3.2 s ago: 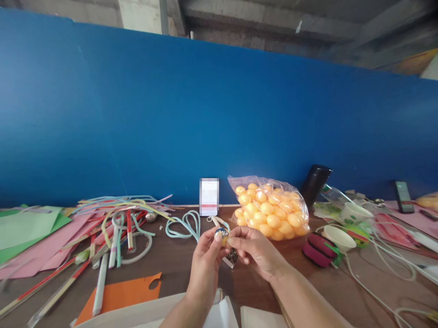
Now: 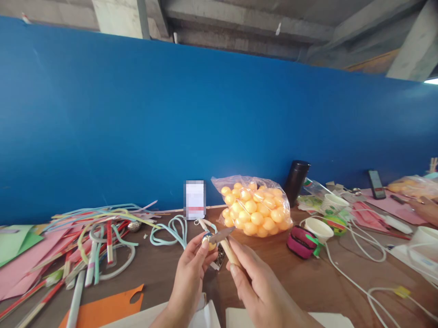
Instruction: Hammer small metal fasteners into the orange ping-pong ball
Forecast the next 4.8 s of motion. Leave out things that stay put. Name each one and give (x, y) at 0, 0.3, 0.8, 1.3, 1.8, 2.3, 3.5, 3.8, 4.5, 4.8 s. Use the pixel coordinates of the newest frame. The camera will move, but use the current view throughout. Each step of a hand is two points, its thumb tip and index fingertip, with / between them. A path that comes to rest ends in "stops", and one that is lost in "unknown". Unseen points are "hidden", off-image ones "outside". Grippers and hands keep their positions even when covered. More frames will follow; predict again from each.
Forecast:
orange ping-pong ball studded with metal tacks: (210, 241) (204, 239) stops
small wooden-handled hammer: (231, 254) (219, 245) (219, 245) (219, 250) (221, 246) (222, 246) (217, 253) (218, 253) (220, 249) (218, 252)
left hand: (207, 240)/(208, 233) (201, 238)/(203, 232) (199, 238)/(201, 232) (201, 238)/(202, 231) (199, 238)/(201, 231) stops
right hand: (232, 266)/(222, 236) (223, 256)/(213, 227) (224, 255)/(214, 232) (226, 262)/(213, 235) (226, 259)/(215, 233) (227, 259)/(217, 233) (224, 265)/(211, 240) (224, 264)/(212, 240) (225, 261)/(215, 237) (224, 265)/(213, 240)

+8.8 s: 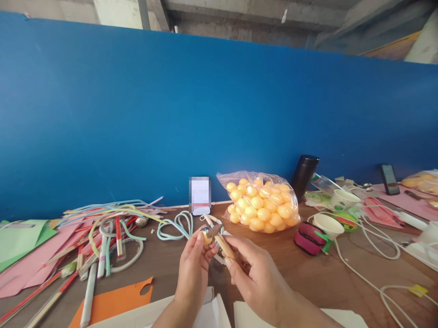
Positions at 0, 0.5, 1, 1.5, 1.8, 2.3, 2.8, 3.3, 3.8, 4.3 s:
small wooden-handled hammer: (227, 249) (227, 247) (227, 249) (228, 248) (225, 249) (231, 243) (225, 250) (224, 252) (223, 253) (254, 253)
right hand: (229, 259)/(219, 240) (229, 258)/(220, 239) (229, 260)/(219, 241) (230, 259)/(220, 240) (229, 261)/(218, 242) (230, 254)/(223, 237) (228, 260)/(218, 242) (227, 261)/(218, 244) (227, 262)/(218, 244) (258, 258)/(251, 238)

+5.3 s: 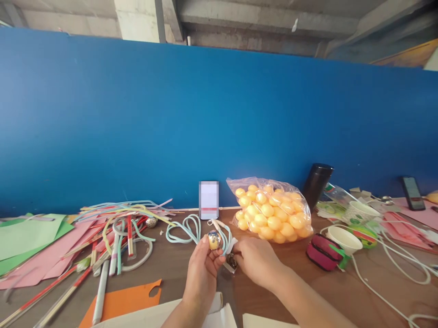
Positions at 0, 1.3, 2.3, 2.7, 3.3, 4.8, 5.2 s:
left hand: (209, 236)/(215, 236) (210, 237)/(216, 238) (211, 237)/(216, 239) (211, 237)/(219, 239) (211, 236)/(221, 243) stops
right hand: (239, 254)/(237, 261) (237, 250)/(232, 252) (230, 236)/(230, 243) (227, 235)/(227, 245) (223, 244)/(223, 244) stops

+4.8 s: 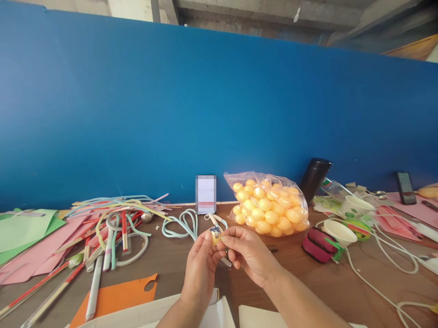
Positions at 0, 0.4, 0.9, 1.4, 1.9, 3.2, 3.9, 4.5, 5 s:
small wooden-handled hammer: (273, 251) (273, 251) (273, 251) (273, 251) (273, 251) hidden (228, 246) (232, 245) (233, 243)
left hand: (211, 233)/(218, 238) (211, 234)/(218, 236) (212, 234)/(217, 230) (212, 235)/(219, 230) (205, 232)/(210, 232) (203, 232)/(207, 232) stops
right hand: (221, 235)/(222, 239) (221, 236)/(223, 239) (219, 236)/(224, 240) (219, 236)/(224, 240) (262, 255)/(261, 253) unknown

